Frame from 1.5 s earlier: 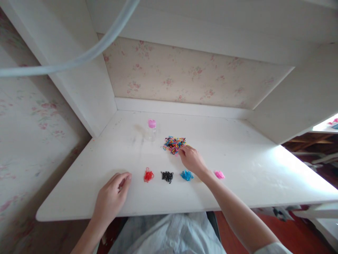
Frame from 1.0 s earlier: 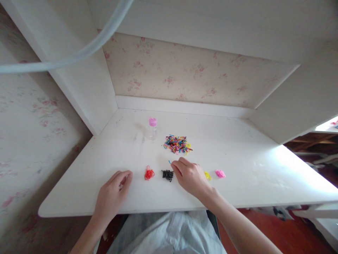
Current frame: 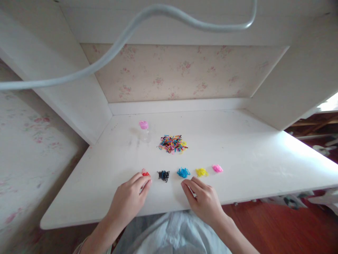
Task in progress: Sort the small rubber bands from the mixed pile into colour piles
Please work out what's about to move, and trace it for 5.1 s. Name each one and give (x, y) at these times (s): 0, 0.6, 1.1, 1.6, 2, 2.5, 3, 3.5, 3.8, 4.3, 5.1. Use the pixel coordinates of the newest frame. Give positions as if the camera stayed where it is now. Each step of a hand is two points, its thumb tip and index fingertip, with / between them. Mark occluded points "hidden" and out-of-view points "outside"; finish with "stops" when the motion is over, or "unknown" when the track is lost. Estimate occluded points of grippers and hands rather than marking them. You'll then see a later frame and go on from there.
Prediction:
small blue rubber band: (164, 174) (164, 174) (164, 173) (164, 172) (165, 172) (165, 170) (185, 170) hidden hidden hidden hidden
small yellow rubber band: hidden hidden hidden hidden hidden hidden hidden hidden (181, 152) (182, 149) (202, 170)
left hand: (149, 182)/(150, 182) (162, 178)/(162, 179) (162, 174)/(163, 176) (163, 172)/(165, 172) (163, 172)/(165, 172) (165, 165)/(166, 167) (185, 169)/(183, 173) (160, 164)/(160, 165) (131, 176)/(132, 176) stops
right hand: (186, 186)/(182, 186) (194, 190)/(189, 188) (193, 191)/(189, 189) (193, 191)/(188, 189) (193, 191)/(188, 190) (193, 191)/(188, 189) (193, 191)/(188, 190) (197, 178)/(192, 180) (184, 155)/(185, 160) (185, 152)/(185, 155) (208, 173)/(203, 174)

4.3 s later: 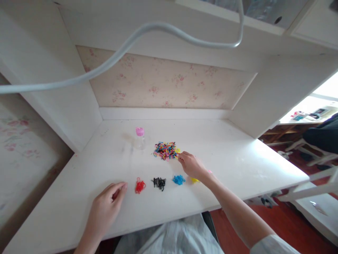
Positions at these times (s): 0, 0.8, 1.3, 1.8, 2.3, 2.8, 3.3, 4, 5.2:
small yellow rubber band: (177, 156) (197, 176) hidden hidden hidden hidden hidden hidden hidden
small yellow rubber band: hidden hidden hidden hidden (183, 158) (197, 175) hidden hidden hidden
left hand: (126, 188)/(126, 187) (127, 186)/(126, 185) (174, 167)/(173, 169) (179, 156)/(179, 156) (185, 162)/(183, 164) (198, 175)/(195, 179) (194, 170)/(193, 173) (127, 182)/(125, 179) (130, 183)/(131, 181)
right hand: (181, 159)/(180, 161) (203, 178)/(197, 180) (215, 174)/(210, 174) (198, 168)/(196, 172) (207, 175)/(203, 176) (206, 181)/(200, 179) (213, 180)/(208, 178) (189, 158)/(187, 159) (182, 154)/(180, 152)

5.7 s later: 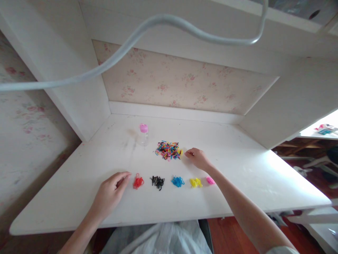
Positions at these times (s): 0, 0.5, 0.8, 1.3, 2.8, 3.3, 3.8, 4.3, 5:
small yellow rubber band: hidden hidden (181, 155) (181, 155) (189, 163) (198, 182) (197, 183) hidden hidden
right hand: (187, 154)/(185, 156) (183, 156)/(181, 157) (184, 157)/(182, 158) (182, 157)/(182, 159) (191, 162)/(190, 166) (202, 183)/(200, 186) (202, 186)/(199, 187) (178, 167)/(177, 170) (177, 161)/(177, 166)

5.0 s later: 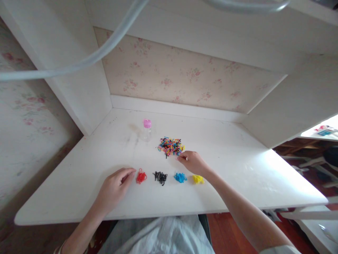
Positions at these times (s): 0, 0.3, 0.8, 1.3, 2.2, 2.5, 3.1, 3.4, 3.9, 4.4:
small pink rubber band: (177, 158) (198, 161) (215, 176) hidden hidden hidden hidden hidden hidden hidden
small pink rubber band: hidden hidden hidden hidden hidden (170, 150) (204, 168) (219, 177) hidden hidden
left hand: (135, 175)/(136, 173) (135, 175)/(136, 173) (136, 175)/(136, 172) (149, 169)/(149, 169) (172, 154)/(170, 155) (169, 151)/(169, 152) (201, 169)/(201, 169) (210, 175)/(215, 177) (208, 165)/(212, 167) (128, 160)/(127, 157)
right hand: (180, 157)/(180, 162) (200, 160)/(198, 161) (220, 177)/(216, 178) (228, 177)/(225, 177) (226, 180)/(222, 179) (226, 179)/(222, 179) (226, 179)/(222, 179) (226, 179)/(222, 179) (227, 180)/(222, 179) (228, 175)/(225, 175)

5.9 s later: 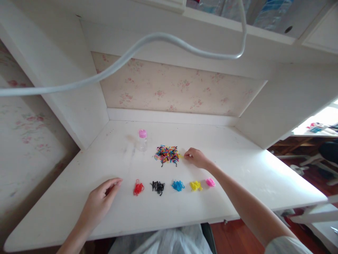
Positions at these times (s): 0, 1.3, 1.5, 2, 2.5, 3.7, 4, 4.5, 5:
small yellow rubber band: (182, 156) (198, 181) hidden hidden hidden hidden hidden hidden hidden
small yellow rubber band: hidden (182, 158) (182, 158) (184, 160) (200, 184) hidden hidden hidden hidden
small black rubber band: (162, 165) (162, 165) (162, 165) (162, 165) (162, 165) (162, 165) (162, 165) (161, 166) (158, 184)
left hand: (120, 185)/(120, 181) (122, 185)/(123, 182) (122, 185)/(122, 182) (121, 185)/(122, 182) (122, 186)/(122, 183) (154, 176)/(155, 176) (162, 167)/(160, 168) (160, 167)/(160, 168) (156, 186)/(156, 191)
right hand: (187, 156)/(184, 158) (201, 178)/(198, 181) (191, 165)/(189, 165) (187, 159)/(185, 162) (205, 184)/(201, 185) (223, 182)/(220, 184) (220, 184)/(218, 186) (218, 184)/(215, 186) (206, 179)/(202, 181)

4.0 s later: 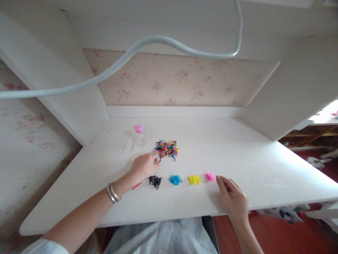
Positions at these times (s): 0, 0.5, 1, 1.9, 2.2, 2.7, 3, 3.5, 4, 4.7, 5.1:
small black rubber band: (160, 159) (158, 160) (154, 179) hidden hidden hidden hidden hidden hidden hidden hidden
small black rubber band: (174, 159) (174, 159) (174, 159) (167, 162) (154, 178) hidden hidden hidden hidden hidden hidden
small blue rubber band: hidden hidden hidden hidden hidden hidden hidden hidden (155, 152) (153, 150) (169, 171)
left hand: (159, 162)/(157, 162) (156, 161)/(157, 163) (151, 180)/(152, 185) (114, 179)/(116, 179) (115, 180)/(116, 180) (120, 178)/(121, 179) (145, 166)/(145, 169) (156, 154)/(154, 154) (153, 155)/(151, 157) (150, 154)/(149, 154) (166, 174)/(164, 176)
right hand: (218, 178)/(217, 180) (216, 179)/(214, 180) (202, 173)/(200, 176) (171, 163)/(170, 166) (158, 181)/(157, 183) (163, 185)/(160, 186) (191, 186)/(188, 184) (205, 182)/(203, 180) (204, 184)/(201, 181) stops

